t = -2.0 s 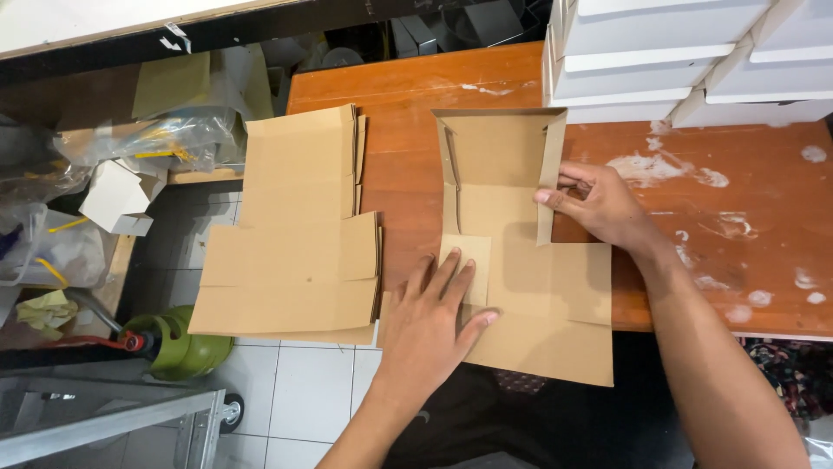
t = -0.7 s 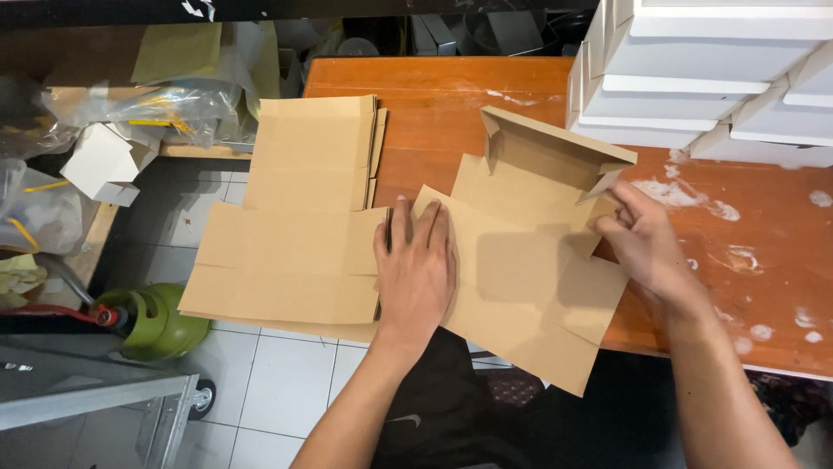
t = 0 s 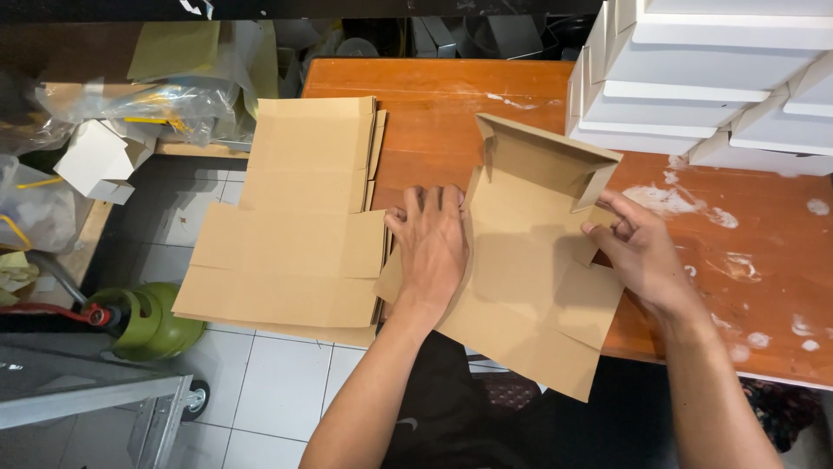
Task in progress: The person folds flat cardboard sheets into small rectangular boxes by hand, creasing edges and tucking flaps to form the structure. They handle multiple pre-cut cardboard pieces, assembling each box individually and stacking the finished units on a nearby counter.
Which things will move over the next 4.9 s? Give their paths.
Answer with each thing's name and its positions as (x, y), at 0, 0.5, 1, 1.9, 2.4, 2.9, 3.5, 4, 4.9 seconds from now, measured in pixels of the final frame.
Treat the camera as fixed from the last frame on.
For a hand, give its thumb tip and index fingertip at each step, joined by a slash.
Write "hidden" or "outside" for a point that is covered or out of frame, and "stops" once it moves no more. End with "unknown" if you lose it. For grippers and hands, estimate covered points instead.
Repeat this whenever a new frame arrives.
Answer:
brown cardboard box blank with hinged lid: (525, 248) (518, 254) (514, 259) (493, 284) (526, 256) (504, 243) (510, 252) (507, 250) (515, 253)
left hand: (443, 219)/(458, 211) (472, 241)/(473, 225) (479, 245)/(451, 179) (474, 255)/(489, 224) (536, 295)/(525, 250) (527, 289)/(532, 255) (529, 292)/(530, 268) (524, 291)/(524, 270) (534, 301)/(520, 274)
right hand: (586, 223)/(591, 190) (579, 229)/(560, 197) (588, 256)/(598, 219) (558, 283)/(543, 228) (587, 249)/(587, 225) (557, 282)/(561, 211) (539, 292)/(545, 213) (514, 287)/(527, 194) (551, 278)/(552, 193)

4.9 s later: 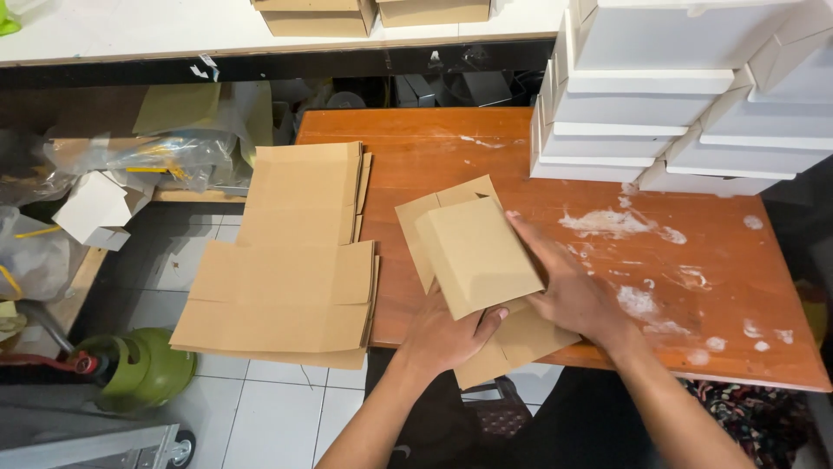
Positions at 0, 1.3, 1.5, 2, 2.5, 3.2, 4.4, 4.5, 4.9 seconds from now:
brown cardboard box blank with hinged lid: (483, 270) (547, 274) (541, 269) (524, 251) (521, 246) (511, 257) (514, 247) stops
left hand: (502, 313)/(491, 291) (508, 298)/(507, 255) (509, 292)/(498, 253) (500, 293)/(479, 262) (467, 308)/(467, 283) (446, 363)/(410, 360) (452, 335)/(473, 310) (446, 334)/(470, 313) (442, 329)/(475, 312)
right hand: (514, 289)/(509, 214) (589, 262)/(611, 237) (595, 272)/(640, 240) (559, 326)/(579, 277) (491, 367)/(521, 286) (568, 371)/(532, 311) (549, 354)/(627, 309) (540, 354)/(601, 305) (529, 342)/(518, 329)

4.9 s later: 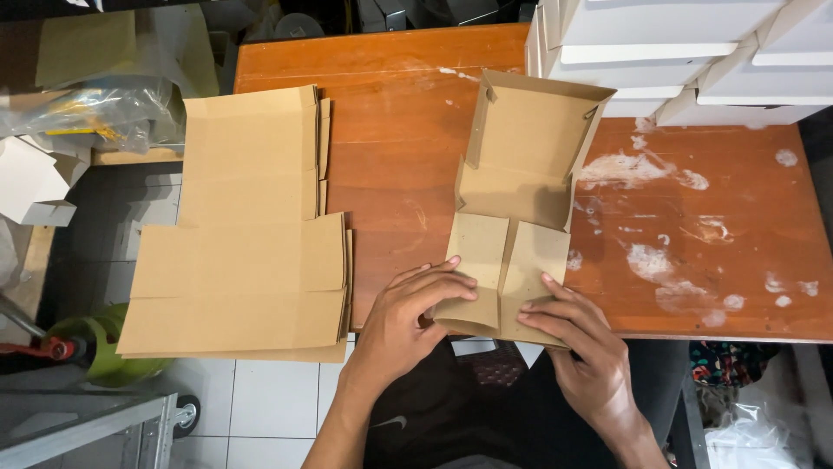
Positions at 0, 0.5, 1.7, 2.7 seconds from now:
left hand: (434, 319)/(471, 301) (456, 282)/(455, 275) (507, 335)/(510, 281) (502, 333)/(494, 282)
right hand: (536, 330)/(524, 317) (546, 296)/(564, 267) (518, 335)/(519, 290) (510, 384)/(516, 320)

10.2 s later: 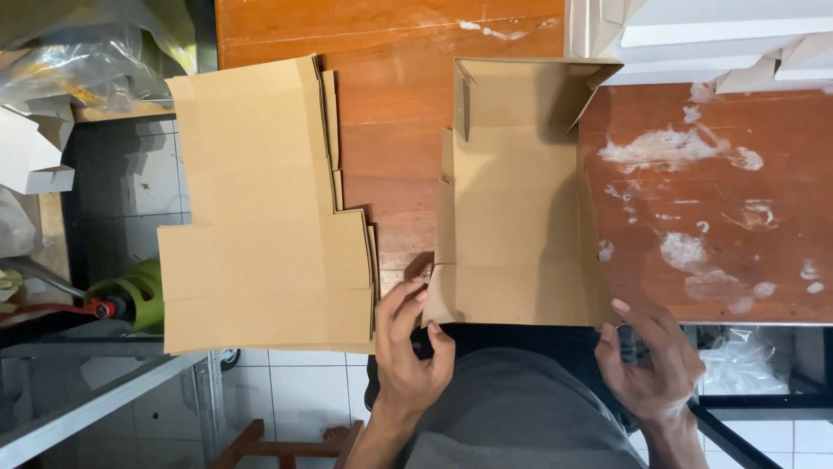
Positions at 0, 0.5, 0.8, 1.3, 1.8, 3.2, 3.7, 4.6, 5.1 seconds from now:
brown cardboard box blank with hinged lid: (517, 195) (514, 194) (510, 198) (509, 190) (509, 176) (518, 175) (514, 175) (525, 236) (520, 227)
left hand: (427, 319)/(422, 296) (439, 288)/(438, 246) (447, 297)/(452, 239) (467, 250)/(443, 195) (474, 205)/(436, 145) (453, 191)/(468, 147) (450, 194)/(470, 143) (442, 208)/(482, 196) (413, 210)/(442, 169)
right hand: (610, 323)/(622, 305) (609, 323)/(631, 315) (621, 300)/(671, 274) (598, 264)/(612, 246) (594, 210)/(604, 221) (621, 246)/(631, 190) (598, 237)/(610, 190) (602, 230)/(623, 171) (545, 269)/(588, 201)

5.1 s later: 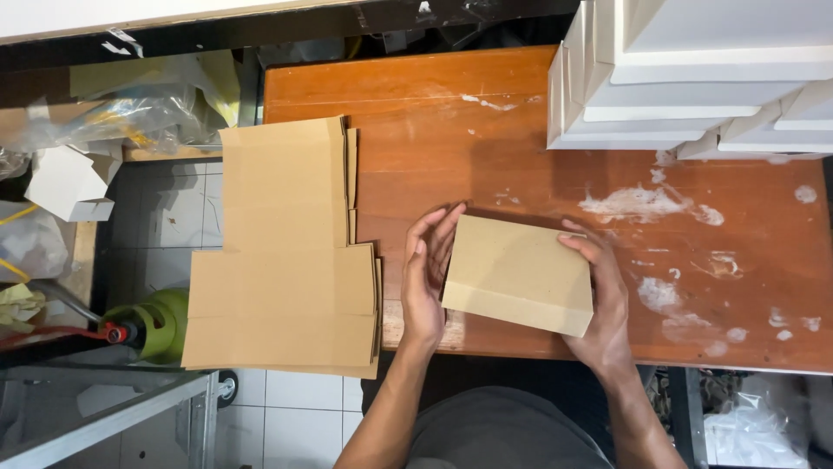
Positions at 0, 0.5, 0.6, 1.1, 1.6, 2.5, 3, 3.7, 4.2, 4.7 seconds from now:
brown cardboard box blank with hinged lid: (518, 272) (526, 258) (533, 253) (531, 250) (536, 251) (542, 272) (545, 261) (538, 267) (537, 274) (534, 276)
left hand: (418, 240)/(443, 209) (428, 237)/(455, 208) (441, 235)/(458, 211) (474, 229)/(468, 204) (461, 221)/(478, 226) (461, 227)/(475, 190) (465, 221)/(479, 207) (455, 220)/(480, 215) (449, 242)/(475, 216) (451, 231)/(468, 218)
right hand: (528, 296)/(563, 239) (621, 226)/(590, 224) (628, 207)/(589, 246) (608, 204)/(574, 254) (600, 224)/(580, 237) (603, 240)/(606, 227) (631, 215)/(618, 244) (623, 290)/(641, 240) (632, 297)/(604, 274) (605, 319)/(591, 283)

